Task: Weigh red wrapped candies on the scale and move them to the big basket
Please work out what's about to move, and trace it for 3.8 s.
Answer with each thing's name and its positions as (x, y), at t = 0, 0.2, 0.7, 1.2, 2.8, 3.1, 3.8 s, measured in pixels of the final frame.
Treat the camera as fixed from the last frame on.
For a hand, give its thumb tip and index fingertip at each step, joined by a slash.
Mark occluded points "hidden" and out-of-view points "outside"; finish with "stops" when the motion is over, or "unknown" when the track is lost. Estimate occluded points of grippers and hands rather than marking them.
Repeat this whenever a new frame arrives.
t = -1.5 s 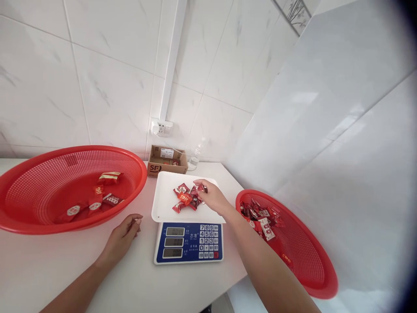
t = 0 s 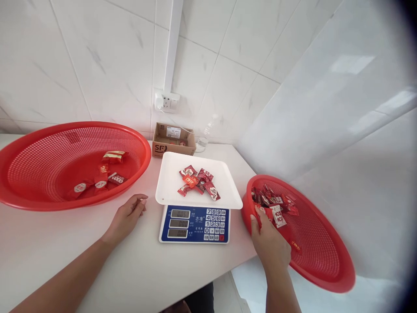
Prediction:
left hand: (146, 200)/(147, 200) (146, 201)/(147, 200) (144, 200)/(146, 199) (143, 201)/(145, 200) (144, 201)/(146, 201) (145, 201)/(146, 200) (138, 201)/(137, 194)
right hand: (254, 217)/(258, 210) (255, 217)/(257, 210) (220, 199)/(220, 190) (207, 197)/(205, 187) (244, 210)/(246, 199) unknown

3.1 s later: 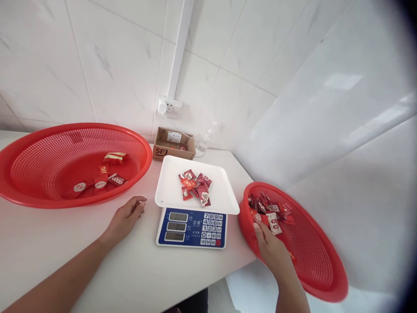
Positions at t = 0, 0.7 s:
left hand: (144, 203)/(145, 202) (139, 202)/(137, 195)

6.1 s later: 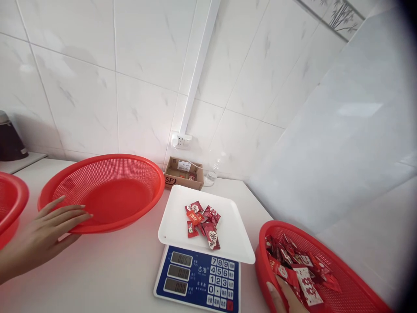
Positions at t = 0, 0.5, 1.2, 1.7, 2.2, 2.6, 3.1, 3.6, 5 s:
orange-red candy: (195, 217) (195, 217) (195, 217) (195, 217) (195, 217) (196, 218) (182, 204) (167, 188) (131, 208)
small red wrapped candies: (192, 230) (192, 230) (191, 226) (167, 211) (144, 197) stops
dark red candy packets with white labels: (211, 230) (211, 230) (211, 230) (211, 230) (211, 230) (211, 230) (211, 230) (211, 230) (213, 218)
left hand: (79, 227)/(90, 216) (122, 240)/(133, 222) (193, 231)/(194, 222) (155, 191)/(156, 194) (191, 229)/(204, 215) (199, 227)/(203, 219) (187, 217)/(191, 211) (163, 190)/(166, 188) (217, 220)/(220, 211)

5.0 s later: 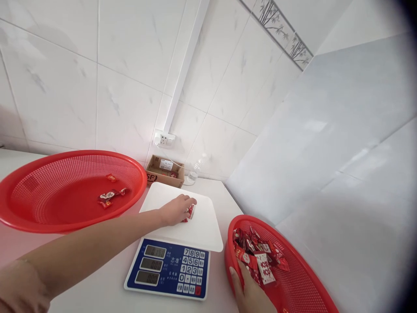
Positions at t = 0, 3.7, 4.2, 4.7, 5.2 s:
dark red candy packets with white labels: (189, 212) hidden (88, 191) stops
red candy packet with yellow label: hidden hidden (213, 222) (168, 214) (168, 214)
red polka-dot candy packet: hidden hidden (219, 207) (189, 205) (182, 209)
red polka-dot candy packet: hidden hidden hidden (196, 216) (191, 223)
right hand: (234, 271)/(235, 259) (279, 270)/(277, 267) (216, 225)/(216, 222) (189, 214)/(189, 211) (188, 213)/(189, 208)

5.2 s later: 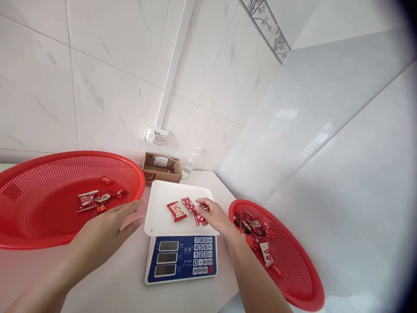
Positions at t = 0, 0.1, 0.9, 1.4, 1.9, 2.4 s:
red polka-dot candy packet: (199, 216) (200, 215) (205, 212) (202, 215) (202, 211) (201, 207)
right hand: (196, 207)/(195, 202) (198, 207)/(196, 200) (208, 209)/(205, 195) (206, 212)/(199, 197) (183, 213)/(180, 202) (172, 223)/(175, 210)

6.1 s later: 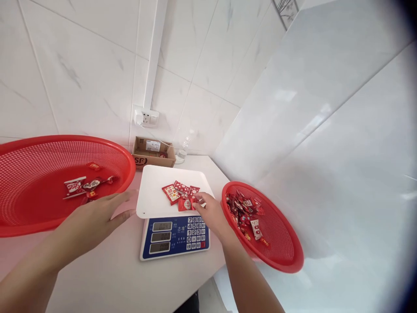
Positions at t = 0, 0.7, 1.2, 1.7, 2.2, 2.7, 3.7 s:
small dark red and white candy: hidden hidden hidden (248, 223) (210, 202) (186, 195) (186, 195)
right hand: (196, 204)/(193, 199) (239, 212)/(238, 206) (237, 225)/(235, 234) (246, 223)/(248, 231) (209, 202)/(205, 195) (221, 205)/(223, 196) (228, 218)/(230, 215)

